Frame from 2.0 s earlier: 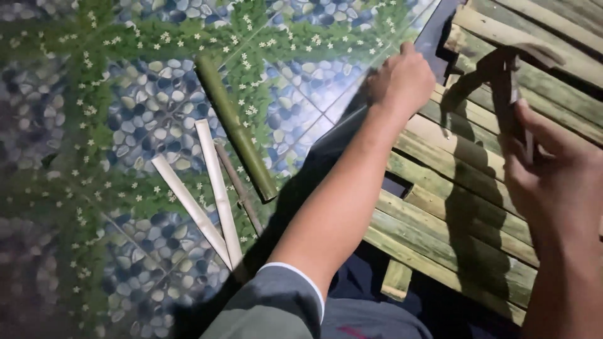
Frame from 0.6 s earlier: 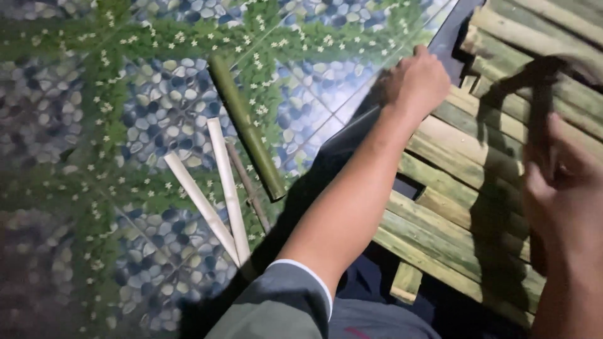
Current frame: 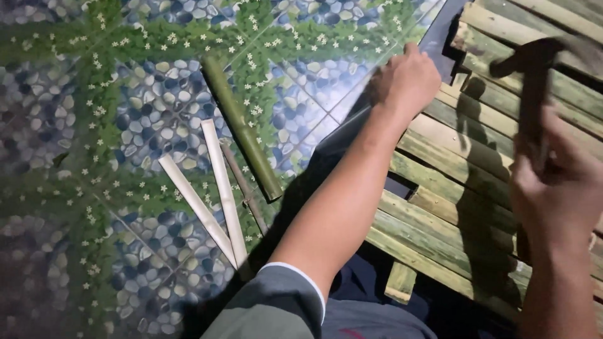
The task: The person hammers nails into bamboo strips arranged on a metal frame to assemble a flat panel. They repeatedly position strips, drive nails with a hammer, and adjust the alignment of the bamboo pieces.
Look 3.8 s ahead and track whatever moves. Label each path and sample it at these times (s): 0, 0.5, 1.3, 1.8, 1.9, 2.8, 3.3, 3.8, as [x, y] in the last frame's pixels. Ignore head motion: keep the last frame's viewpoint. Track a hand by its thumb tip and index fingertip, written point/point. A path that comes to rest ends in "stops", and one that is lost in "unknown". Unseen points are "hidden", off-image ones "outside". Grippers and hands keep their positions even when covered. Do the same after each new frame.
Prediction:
rusty claw hammer: [532, 118] [536, 152] [500, 204] stops
split bamboo strip, green outside and pale inside: [579, 112] [579, 112] [579, 112] [552, 102] [548, 100] [512, 86] outside outside
right hand: [518, 143]/[534, 108] [522, 177]/[546, 141] [483, 123]/[459, 84] [497, 90]/[492, 72] [486, 100]/[488, 64] [494, 107]/[509, 84] [561, 135]/[579, 109] outside

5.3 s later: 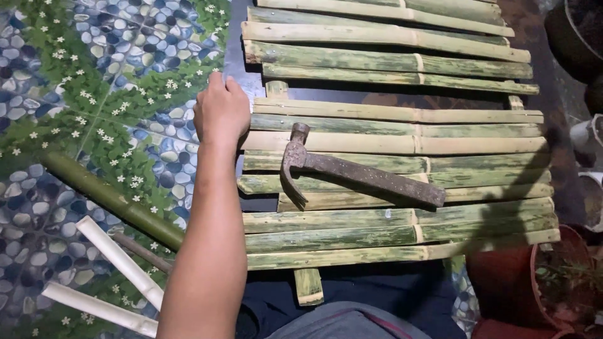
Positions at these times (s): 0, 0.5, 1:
left hand: [227, 80]/[225, 84] [216, 62]/[197, 49] [455, 336]/[387, 197]

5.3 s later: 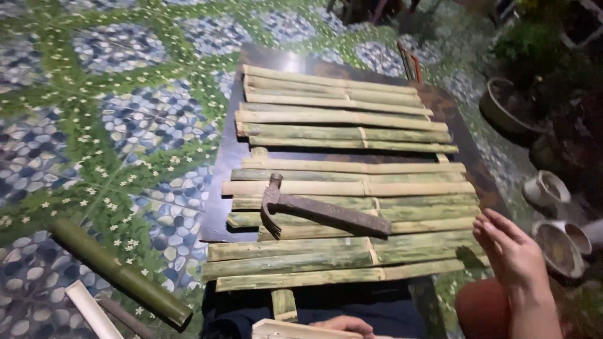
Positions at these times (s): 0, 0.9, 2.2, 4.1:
split bamboo strip, green outside and pale inside: [325, 332] [366, 338] outside hidden
right hand: [486, 226]/[487, 213] [480, 199]/[484, 198] [475, 212]/[480, 212] unknown

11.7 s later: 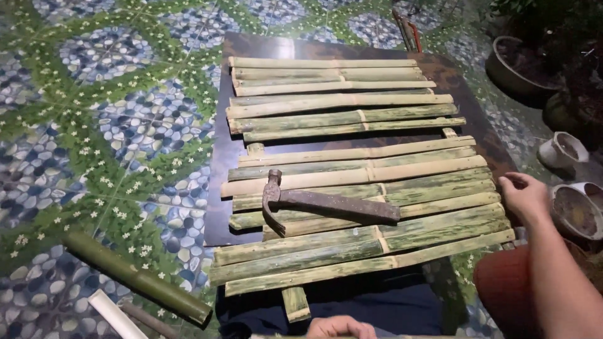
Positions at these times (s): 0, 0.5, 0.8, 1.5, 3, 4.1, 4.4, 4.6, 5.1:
split bamboo strip, green outside and pale inside: [377, 337] [326, 308] [304, 304] outside outside outside stops
left hand: outside/[367, 338] [312, 298]/[316, 283] [286, 287]/[287, 272] [148, 334]/[176, 333] outside [350, 317]/[354, 333] [349, 323]/[355, 336] [353, 323]/[356, 338] [351, 328]/[355, 338]
right hand: [501, 179]/[504, 179] [481, 298]/[468, 287] [456, 331]/[445, 316] outside/[410, 335] outside [405, 332]/[405, 303] outside/[403, 319] outside/[399, 321] outside/[401, 324]

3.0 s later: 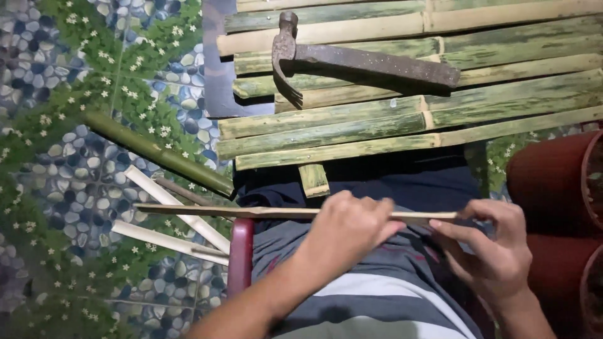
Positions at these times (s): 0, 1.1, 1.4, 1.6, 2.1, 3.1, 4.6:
split bamboo strip, green outside and pale inside: [297, 214] [293, 216] [297, 218] [295, 217] [293, 216] [293, 217] [278, 202]
left hand: [403, 230]/[378, 220] [370, 197]/[372, 212] [368, 203]/[373, 216] [372, 203]/[373, 217] [369, 207]/[372, 217] [368, 203]/[375, 207] [308, 163]/[289, 196]
right hand: [437, 228]/[436, 224] [432, 215]/[437, 186] [432, 227]/[431, 202] [432, 227]/[426, 204] [428, 224]/[428, 207] [432, 228]/[421, 227] [404, 169]/[407, 173]

